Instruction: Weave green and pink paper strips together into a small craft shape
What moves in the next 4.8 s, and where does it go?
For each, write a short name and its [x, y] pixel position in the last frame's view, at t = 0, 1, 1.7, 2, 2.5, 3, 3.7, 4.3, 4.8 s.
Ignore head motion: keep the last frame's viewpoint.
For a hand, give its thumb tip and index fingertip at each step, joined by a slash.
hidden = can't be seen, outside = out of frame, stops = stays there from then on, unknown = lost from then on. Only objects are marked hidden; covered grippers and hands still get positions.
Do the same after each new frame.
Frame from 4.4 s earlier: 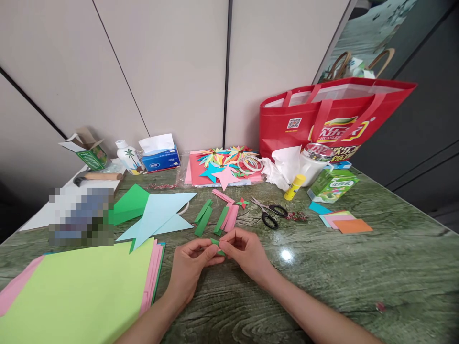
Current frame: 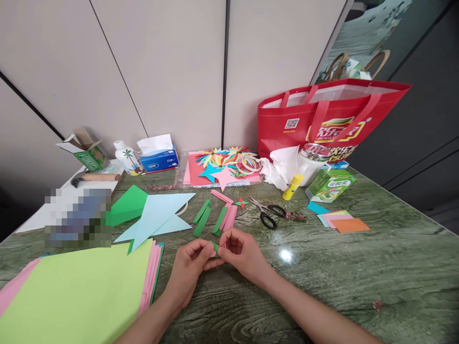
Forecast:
left hand: [217, 247]/[217, 256] [218, 248]/[218, 249] [212, 245]/[213, 242] [217, 252]/[212, 248] [218, 253]/[219, 240] [215, 253]/[220, 241] [211, 253]/[217, 239] [213, 256]/[218, 245] [217, 252]/[217, 239]
right hand: [219, 250]/[222, 249] [216, 247]/[222, 247] [215, 248]/[219, 250] [217, 250]/[217, 250] [220, 251]/[218, 251] [220, 252]/[214, 250] [216, 253]/[213, 250] [218, 255]/[217, 251] [217, 248]/[221, 247]

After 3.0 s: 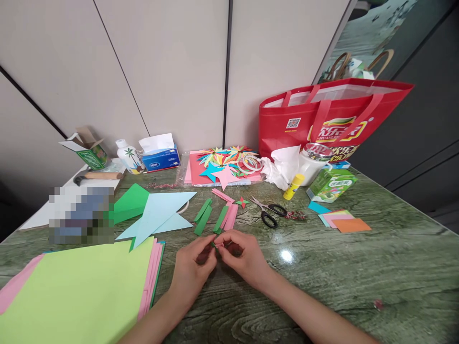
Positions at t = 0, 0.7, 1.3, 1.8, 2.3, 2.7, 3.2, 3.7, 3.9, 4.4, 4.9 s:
left hand: [216, 251]/[221, 239] [212, 251]/[218, 238] [214, 254]/[219, 243] [218, 249]/[218, 237] [222, 253]/[221, 242] [218, 253]/[218, 245] [210, 254]/[216, 248] [209, 257]/[216, 245] [213, 256]/[216, 239] [217, 247]/[213, 244] [217, 248]/[213, 246]
right hand: [221, 250]/[215, 248] [217, 251]/[213, 248] [219, 253]/[218, 249] [218, 246]/[222, 244] [219, 250]/[222, 247] [216, 255]/[220, 251] [215, 255]/[213, 253] [213, 256]/[213, 256] [215, 252]/[216, 249] [218, 247]/[219, 246] [222, 247]/[221, 251]

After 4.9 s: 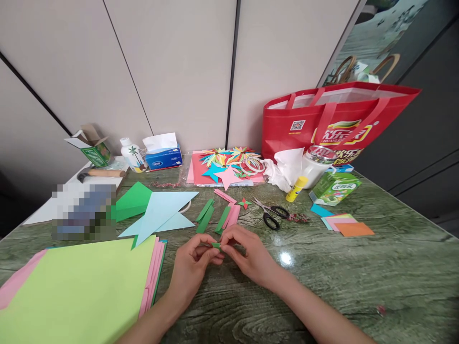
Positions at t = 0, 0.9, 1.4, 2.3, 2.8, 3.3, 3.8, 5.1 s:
right hand: [225, 247]/[223, 251] [221, 250]/[224, 247] [221, 251]/[225, 247] [223, 246]/[221, 242] [223, 241]/[224, 239] [221, 245]/[216, 237] [220, 247]/[218, 244] [224, 243]/[218, 238]

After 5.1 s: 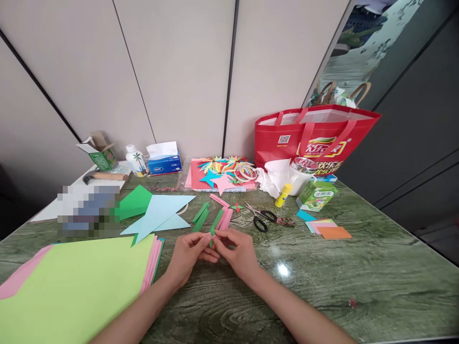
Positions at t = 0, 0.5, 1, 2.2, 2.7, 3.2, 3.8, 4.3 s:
left hand: [214, 237]/[216, 243] [219, 237]/[218, 248] [213, 234]/[214, 247] [217, 254]/[221, 234] [214, 249]/[218, 239] [211, 239]/[214, 229] [208, 236]/[208, 232] [208, 239]/[209, 239]
right hand: [216, 239]/[211, 235] [217, 241]/[215, 241] [215, 238]/[214, 222] [215, 240]/[217, 232] [215, 237]/[217, 239] [219, 231]/[219, 231] [215, 236]/[214, 235] [214, 240]/[212, 241]

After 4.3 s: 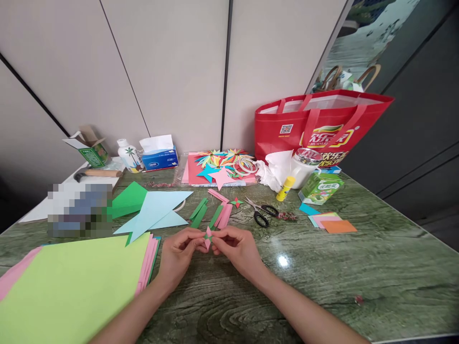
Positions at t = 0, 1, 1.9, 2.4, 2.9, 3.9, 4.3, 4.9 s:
green and pink woven paper star: [208, 239] [210, 241] [211, 240] [212, 237] [211, 237] [211, 238] [210, 247] [211, 248]
left hand: [205, 238]/[206, 239] [208, 240]/[212, 237] [209, 239]/[211, 236] [213, 241]/[213, 245] [212, 239]/[211, 245] [210, 237]/[211, 226] [213, 246]/[212, 239] [217, 249]/[212, 242]

